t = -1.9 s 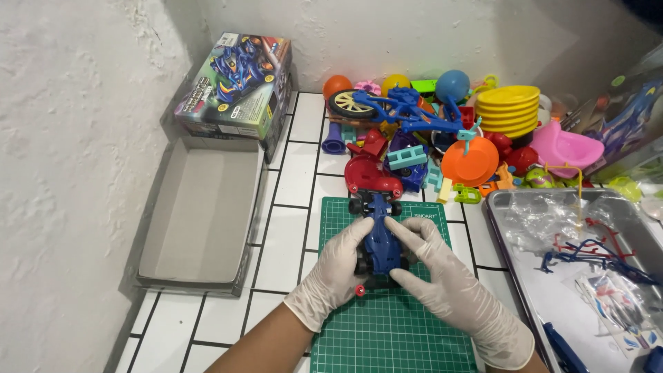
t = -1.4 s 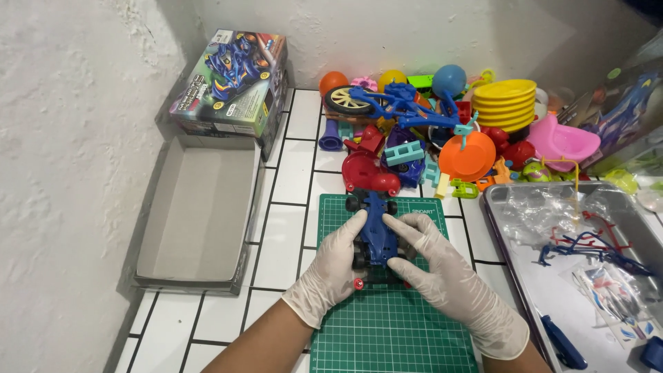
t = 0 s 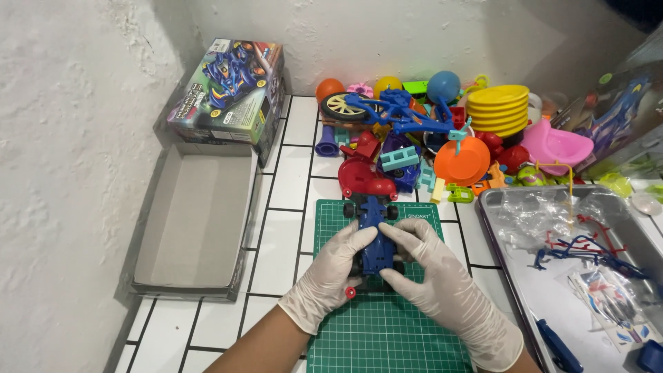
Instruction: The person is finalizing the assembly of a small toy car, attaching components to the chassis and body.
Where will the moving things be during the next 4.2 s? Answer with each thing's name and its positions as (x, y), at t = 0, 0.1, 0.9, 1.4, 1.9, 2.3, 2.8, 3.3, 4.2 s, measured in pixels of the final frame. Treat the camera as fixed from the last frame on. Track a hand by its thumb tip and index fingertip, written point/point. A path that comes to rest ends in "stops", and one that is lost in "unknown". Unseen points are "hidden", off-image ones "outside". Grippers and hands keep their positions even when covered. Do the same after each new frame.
left hand: (373, 226)/(388, 219) (371, 226)/(384, 221) (370, 222)/(385, 224) (372, 225)/(387, 219) (371, 226)/(382, 225) (369, 220)/(389, 219) (377, 227)/(396, 226) (362, 216)/(397, 220) (391, 244)/(394, 238)
right hand: (384, 272)/(378, 226) (384, 272)/(378, 224) (384, 270)/(376, 226) (384, 274)/(379, 229) (388, 269)/(376, 227) (401, 234)/(391, 246) (386, 252)/(374, 257) (383, 252)/(369, 255) (385, 248)/(371, 250)

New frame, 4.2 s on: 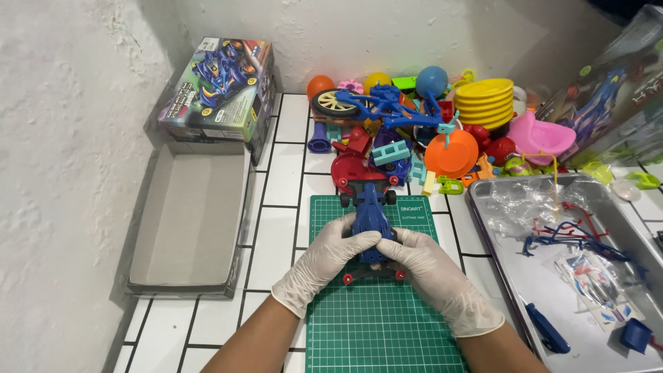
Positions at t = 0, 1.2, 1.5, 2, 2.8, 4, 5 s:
blue toy racing car: (371, 227) (356, 226) (358, 222) stops
left hand: (380, 233)/(384, 228) (356, 208)/(367, 215) (360, 209)/(369, 212) (363, 212)/(373, 213) (366, 208)/(363, 207) (360, 213)/(364, 207) (362, 215)/(366, 207)
right hand: (375, 238)/(362, 241) (398, 217)/(364, 237) (374, 249)/(363, 232) (375, 250)/(368, 226) (426, 198)/(411, 222) (624, 273)/(618, 270) (562, 344)/(553, 318)

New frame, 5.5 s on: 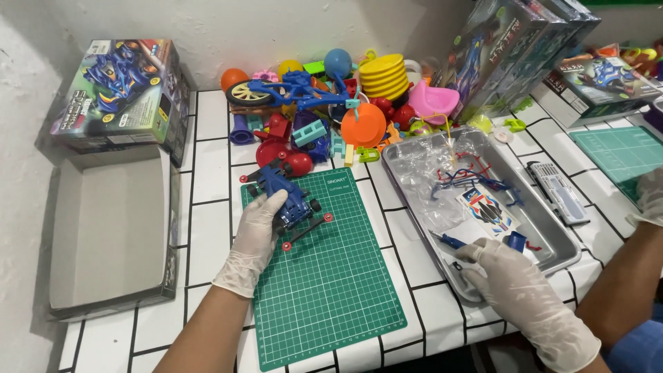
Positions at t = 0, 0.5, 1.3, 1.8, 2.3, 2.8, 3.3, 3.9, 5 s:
blue toy racing car: (286, 199) (287, 199) (286, 200) (285, 196) (270, 192) (267, 193) (255, 191) (262, 192) (262, 194)
small black plastic clip: (457, 266) (461, 266) (461, 264) (427, 233) (322, 181) (316, 187) hidden hidden hidden
left hand: (285, 192)/(289, 186) (285, 191)/(291, 191) (286, 192)/(292, 189) (283, 189)/(288, 187) (269, 177)/(270, 184) (264, 180)/(266, 184) (251, 177)/(257, 172) (257, 180)/(266, 176) (260, 182)/(270, 181)
right hand: (467, 272)/(459, 257) (464, 276)/(452, 257) (473, 274)/(455, 264) (425, 244)/(422, 221) (320, 193)/(320, 165) (315, 199)/(319, 174) (294, 222)/(285, 188) (295, 217)/(283, 197) (292, 212)/(284, 196)

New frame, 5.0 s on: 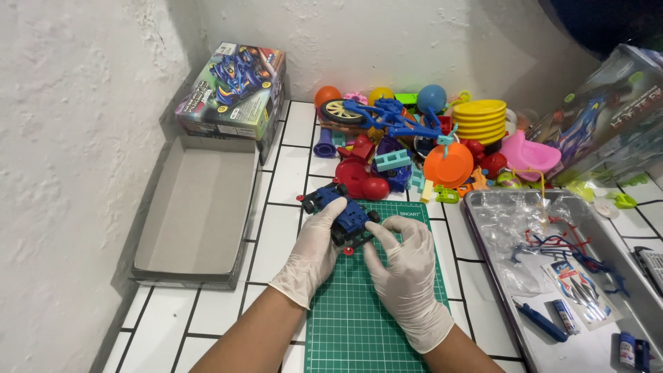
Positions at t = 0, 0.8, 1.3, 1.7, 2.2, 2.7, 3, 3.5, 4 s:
left hand: (342, 200)/(350, 201) (346, 200)/(352, 201) (347, 201)/(352, 205) (346, 200)/(353, 203) (346, 200)/(352, 204) (348, 198)/(351, 191) (353, 202)/(357, 199) (356, 203)/(358, 202) (363, 198)/(355, 202)
right hand: (370, 237)/(369, 220) (371, 237)/(367, 223) (369, 235)/(364, 223) (369, 237)/(366, 223) (370, 238)/(371, 226) (386, 239)/(383, 219) (375, 235)/(375, 226) (373, 234)/(376, 233) (372, 234)/(373, 234)

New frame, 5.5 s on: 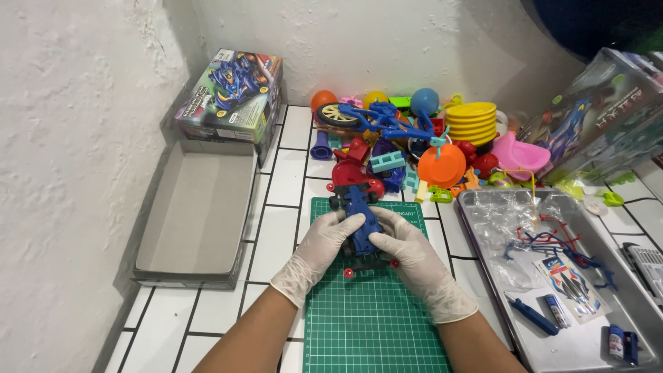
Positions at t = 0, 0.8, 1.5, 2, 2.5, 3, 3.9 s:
left hand: (376, 215)/(371, 214) (357, 210)/(368, 201) (356, 210)/(376, 205) (359, 213)/(371, 202) (351, 210)/(364, 207) (352, 212)/(365, 212) (366, 212)/(370, 206)
right hand: (363, 237)/(365, 207) (378, 224)/(382, 197) (370, 237)/(380, 201) (365, 240)/(379, 201) (381, 223)/(375, 198) (378, 230)/(376, 202) (376, 232)/(384, 200)

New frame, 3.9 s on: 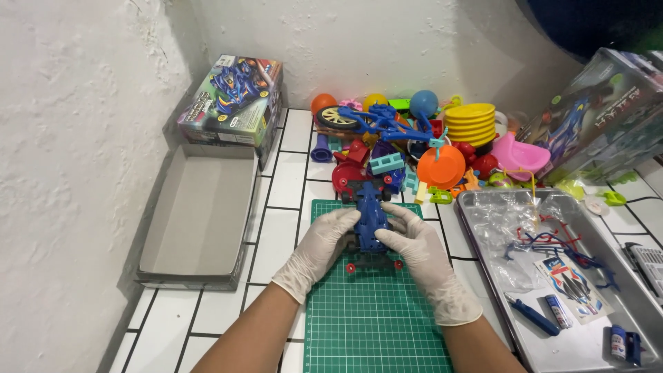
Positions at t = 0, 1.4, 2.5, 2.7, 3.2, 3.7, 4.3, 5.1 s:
blue toy racing car: (371, 223) (371, 227) (360, 220) (360, 220) (361, 221) (357, 219) (359, 220) (362, 222)
left hand: (365, 212)/(369, 207) (382, 223)/(380, 211) (367, 212)/(362, 206) (367, 211)/(361, 206) (370, 213)/(361, 207) (362, 208)/(357, 206) (358, 208)/(354, 207) (365, 214)/(359, 206)
right hand: (374, 233)/(382, 201) (372, 227)/(372, 211) (362, 247)/(362, 225) (362, 248)/(362, 225) (355, 249)/(363, 225) (371, 226)/(362, 222) (376, 224)/(369, 213) (373, 229)/(370, 214)

